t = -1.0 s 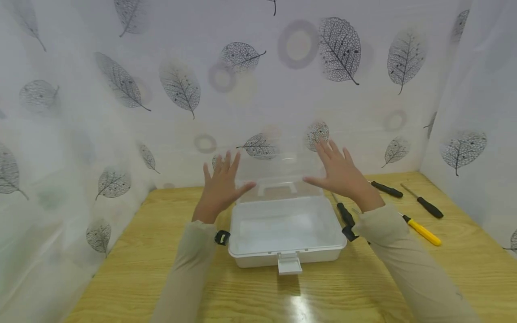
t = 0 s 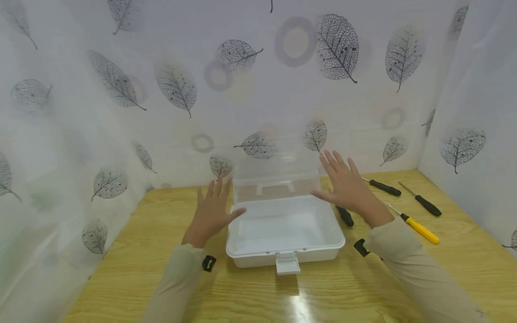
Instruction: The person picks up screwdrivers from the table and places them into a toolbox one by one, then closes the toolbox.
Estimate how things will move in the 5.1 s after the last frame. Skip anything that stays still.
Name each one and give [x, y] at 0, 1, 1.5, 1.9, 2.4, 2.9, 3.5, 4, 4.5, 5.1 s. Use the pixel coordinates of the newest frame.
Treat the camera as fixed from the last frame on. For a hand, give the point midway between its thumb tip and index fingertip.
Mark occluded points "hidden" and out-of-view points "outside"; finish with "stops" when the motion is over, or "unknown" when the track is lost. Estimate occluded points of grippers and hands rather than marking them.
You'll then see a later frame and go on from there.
right hand: [316, 174] [331, 177] [338, 178] [347, 181] [358, 188] [368, 192] [373, 195] [374, 198] [376, 201] [381, 208]

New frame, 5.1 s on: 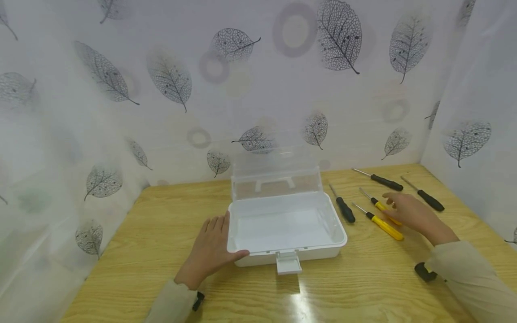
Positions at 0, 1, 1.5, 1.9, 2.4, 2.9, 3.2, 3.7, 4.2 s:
small yellow-handled screwdriver: [380, 206] [381, 207] [381, 207] [381, 206] [381, 206] [381, 205] [382, 205] [382, 201] [384, 196]
right hand: [383, 205] [387, 214] [387, 217] [389, 216] [390, 214] [390, 214] [392, 213] [392, 207] [394, 201]

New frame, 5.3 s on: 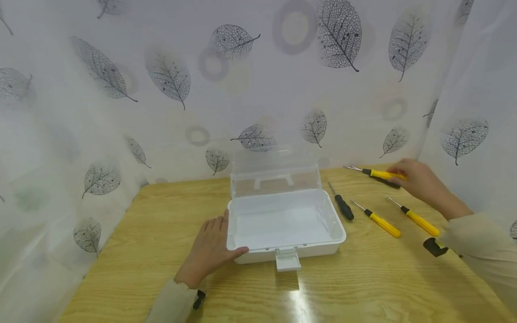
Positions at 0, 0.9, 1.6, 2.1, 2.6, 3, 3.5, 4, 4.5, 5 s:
small yellow-handled screwdriver: [376, 173] [354, 168] [335, 168] [320, 172] [307, 176] [299, 179] [295, 182] [291, 184] stops
right hand: [387, 177] [367, 170] [348, 169] [333, 173] [320, 176] [311, 179] [306, 181] [302, 184] stops

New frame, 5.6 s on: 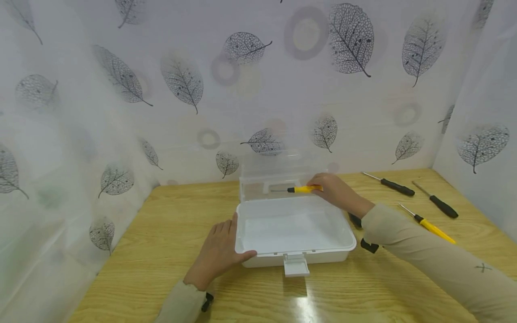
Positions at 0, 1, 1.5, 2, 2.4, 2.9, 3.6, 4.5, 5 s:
right hand: [309, 190] [311, 188] [313, 186] [323, 183] [338, 183] [363, 185] [385, 196] [393, 213] [393, 220]

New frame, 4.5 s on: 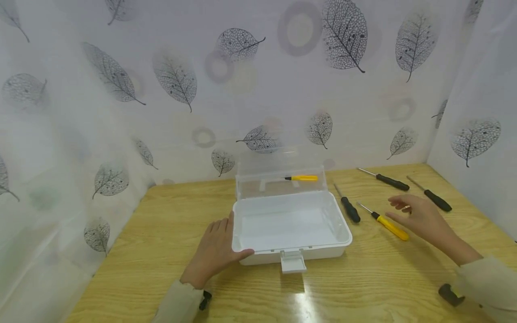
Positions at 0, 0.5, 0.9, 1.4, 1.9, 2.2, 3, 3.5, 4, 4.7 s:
yellow-handled screwdriver: [384, 222] [384, 222] [384, 222] [384, 222] [383, 223] [383, 223] [387, 221] [389, 221] [391, 221] [392, 213]
right hand: [388, 208] [388, 216] [391, 221] [392, 224] [392, 228] [393, 229] [400, 231] [403, 232] [404, 231] [406, 223]

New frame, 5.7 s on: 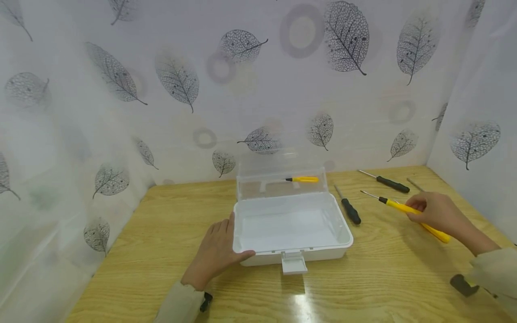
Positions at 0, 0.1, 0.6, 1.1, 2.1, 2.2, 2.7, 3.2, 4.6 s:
yellow-handled screwdriver: [393, 204] [392, 203] [391, 199] [387, 193] [371, 188] [369, 187] [359, 186] [351, 185] [321, 185]
right hand: [407, 214] [406, 212] [405, 207] [402, 202] [386, 195] [384, 194] [374, 193] [366, 191] [335, 190]

